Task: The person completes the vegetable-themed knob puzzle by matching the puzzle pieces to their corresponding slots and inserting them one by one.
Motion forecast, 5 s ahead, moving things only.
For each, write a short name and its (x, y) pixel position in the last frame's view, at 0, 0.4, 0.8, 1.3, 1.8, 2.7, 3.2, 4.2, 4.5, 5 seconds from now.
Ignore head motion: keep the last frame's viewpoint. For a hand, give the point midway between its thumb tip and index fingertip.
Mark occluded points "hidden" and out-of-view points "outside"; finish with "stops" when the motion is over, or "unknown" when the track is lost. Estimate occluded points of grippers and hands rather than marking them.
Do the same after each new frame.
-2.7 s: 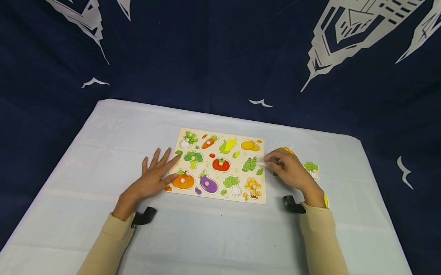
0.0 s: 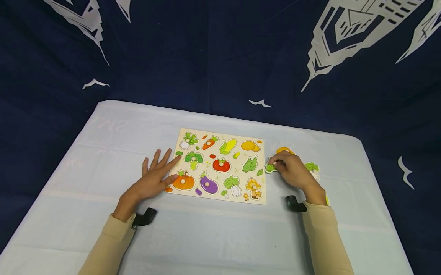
green pea pod puzzle piece: (274, 166) (267, 165) (258, 165) (251, 165) stops
right hand: (277, 165) (271, 164) (263, 164) (255, 165) (253, 165) (253, 166) (258, 164) (280, 155) (284, 153) (290, 153)

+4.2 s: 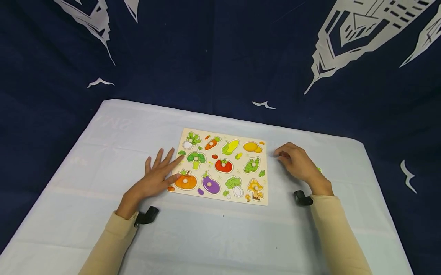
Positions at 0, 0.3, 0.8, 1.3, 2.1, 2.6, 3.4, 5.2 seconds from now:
orange-brown potato puzzle piece: hidden hidden (287, 154) (287, 154) (286, 153) (280, 153) (269, 151) (252, 147)
right hand: (282, 156) (286, 155) (292, 155) (293, 154) (292, 153) (286, 153) (275, 151) (255, 147)

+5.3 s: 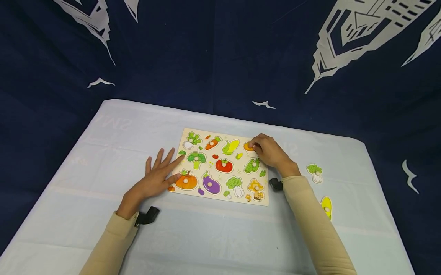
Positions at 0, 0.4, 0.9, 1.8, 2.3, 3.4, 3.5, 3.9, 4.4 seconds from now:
right hand: (256, 147) (255, 146) (256, 146) (277, 151) (293, 159) (318, 170) (320, 171) (323, 174) (322, 175)

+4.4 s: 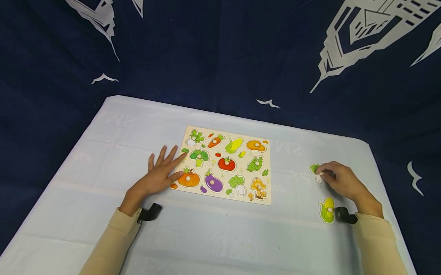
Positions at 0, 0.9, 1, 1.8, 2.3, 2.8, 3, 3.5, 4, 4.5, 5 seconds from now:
green and white cabbage puzzle piece: (318, 173) (315, 171) (314, 171) (301, 170) (288, 170) (273, 173) (265, 175) (252, 179) (240, 184) stops
right hand: (325, 175) (321, 173) (320, 173) (307, 172) (295, 173) (280, 176) (271, 178) (257, 183) (246, 186) stops

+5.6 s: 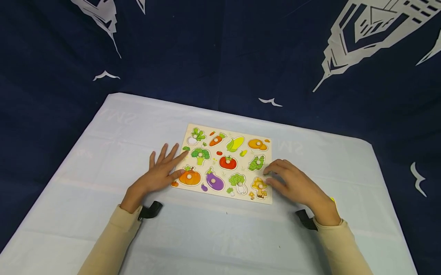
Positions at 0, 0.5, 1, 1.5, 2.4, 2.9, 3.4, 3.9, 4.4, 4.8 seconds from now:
yellow corn puzzle piece: (329, 210) (329, 210) (329, 210) (329, 210) (329, 210) (329, 210) (327, 208) (323, 202) (320, 192) (308, 180)
right hand: (270, 178) (291, 181) (310, 189) (332, 204) (334, 212) (335, 213) (334, 211) (331, 204) (327, 194) (315, 182)

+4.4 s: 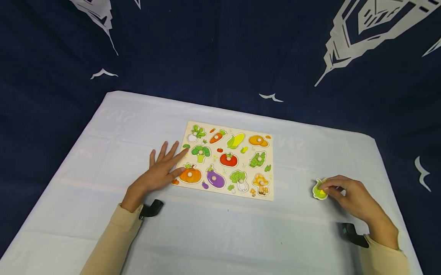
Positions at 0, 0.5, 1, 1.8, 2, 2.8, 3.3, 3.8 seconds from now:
yellow corn puzzle piece: (322, 189) (310, 177) (294, 165) (272, 155) (267, 153) (246, 144) (235, 141) hidden
right hand: (329, 191) (317, 179) (300, 167) (278, 155) (272, 153) (251, 143) (240, 140) unknown

